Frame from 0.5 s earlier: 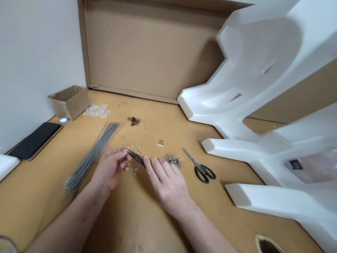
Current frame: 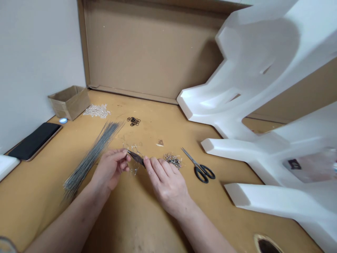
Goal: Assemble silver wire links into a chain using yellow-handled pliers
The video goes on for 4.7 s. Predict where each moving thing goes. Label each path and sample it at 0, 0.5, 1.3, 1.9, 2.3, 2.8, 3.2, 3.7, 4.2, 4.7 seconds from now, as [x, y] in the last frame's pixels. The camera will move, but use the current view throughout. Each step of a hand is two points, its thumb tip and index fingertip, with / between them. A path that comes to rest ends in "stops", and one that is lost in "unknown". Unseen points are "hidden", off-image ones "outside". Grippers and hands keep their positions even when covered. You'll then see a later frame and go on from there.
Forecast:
yellow-handled pliers: [143, 163] [142, 163] [144, 165] [149, 169] [152, 170] [148, 170] stops
silver wire link chain: [132, 156] [132, 157] [133, 157] [133, 157] [134, 152] [135, 155] [135, 158] [134, 165] stops
left hand: [130, 150]/[127, 153] [128, 151]/[128, 154] [132, 152]/[129, 155] [135, 156]/[129, 157] [131, 150]/[124, 154] [132, 152]/[128, 155] [131, 157]/[131, 158] [132, 162]/[134, 162] [131, 163]/[132, 163] [133, 160]/[132, 160]
right hand: [152, 170]/[144, 158] [152, 170]/[144, 159] [154, 173]/[145, 162] [160, 173]/[150, 164] [155, 176]/[148, 164] [146, 182]/[145, 164] [147, 180]/[145, 165] [148, 180]/[145, 165] [149, 177]/[145, 167] [154, 175]/[146, 167]

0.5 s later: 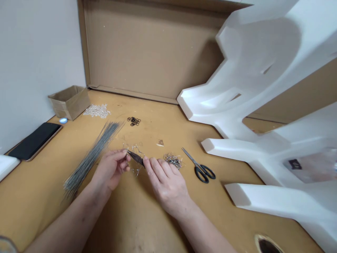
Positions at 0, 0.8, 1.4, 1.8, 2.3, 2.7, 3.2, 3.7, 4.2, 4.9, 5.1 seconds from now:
yellow-handled pliers: [142, 163] [144, 165] [149, 169] [152, 171] [148, 170] stops
silver wire link chain: [132, 157] [133, 157] [133, 157] [134, 152] [135, 155] [135, 158] [134, 165] [135, 167] [136, 165] [136, 156] [136, 157]
left hand: [128, 151]/[128, 154] [132, 152]/[129, 155] [135, 156]/[130, 157] [131, 150]/[124, 154] [132, 152]/[128, 155] [132, 157]/[131, 158] [132, 162]/[134, 162] [132, 163]/[132, 163] [133, 160]/[132, 160] [135, 153]/[133, 157] [135, 154]/[133, 159]
right hand: [152, 170]/[144, 159] [154, 173]/[145, 162] [160, 173]/[150, 164] [155, 176]/[148, 164] [146, 182]/[145, 164] [147, 180]/[145, 165] [148, 180]/[145, 165] [150, 177]/[146, 167] [154, 175]/[146, 167] [154, 179]/[145, 164] [154, 179]/[146, 167]

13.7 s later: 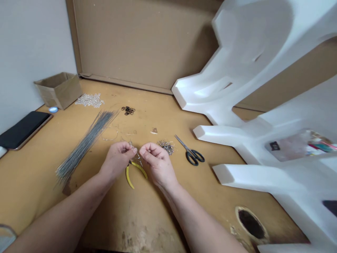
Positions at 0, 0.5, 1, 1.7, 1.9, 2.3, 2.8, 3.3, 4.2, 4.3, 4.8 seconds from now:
silver wire link chain: [137, 155] [137, 153] [138, 152] [134, 148] [133, 148] [136, 148] [140, 151] [139, 151] [138, 146] [136, 150] [134, 154]
left hand: [138, 149]/[133, 156] [136, 144]/[130, 150] [137, 145]/[134, 150] [133, 143]/[130, 143] [132, 144]/[131, 146] [135, 152]/[137, 156] [137, 153]/[137, 153] [137, 151]/[135, 153] [129, 140]/[127, 131] [134, 146]/[133, 136] [135, 145]/[132, 146]
right hand: [139, 148]/[143, 154] [140, 146]/[143, 152] [142, 146]/[144, 151] [140, 147]/[142, 151] [140, 146]/[142, 150] [137, 149]/[140, 152] [144, 143]/[147, 148] [143, 144]/[145, 148] [140, 151]/[143, 153] [138, 154]/[141, 155] [136, 152]/[138, 152]

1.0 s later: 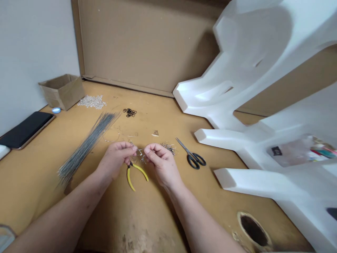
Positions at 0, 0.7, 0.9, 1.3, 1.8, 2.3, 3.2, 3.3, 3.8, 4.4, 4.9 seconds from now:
silver wire link chain: [140, 154] [136, 150] [134, 150] [138, 150] [142, 154] [141, 153] [140, 148] [138, 152] [136, 156] [134, 153] [135, 152]
left hand: [139, 147]/[135, 152] [134, 145]/[132, 145] [134, 146]/[132, 148] [136, 154]/[139, 159] [139, 155]/[139, 155] [139, 153]/[136, 155] [131, 142]/[129, 133] [135, 148]/[134, 138] [136, 147]/[134, 148] [134, 144]/[132, 146] [133, 143]/[131, 145]
right hand: [143, 148]/[145, 154] [141, 149]/[143, 153] [141, 148]/[144, 152] [139, 151]/[141, 154] [146, 145]/[148, 150] [145, 146]/[147, 150] [142, 153]/[144, 155] [140, 156]/[142, 157] [138, 154]/[139, 154] [137, 157]/[137, 159] [142, 154]/[140, 150]

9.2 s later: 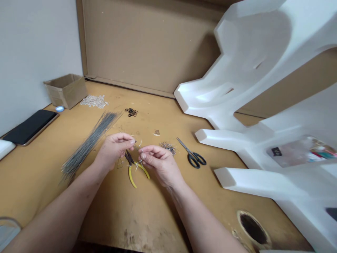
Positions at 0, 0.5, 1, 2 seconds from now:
right hand: [140, 155]/[141, 152] [142, 153]/[143, 156] [142, 151]/[145, 155] [140, 153]/[148, 155]

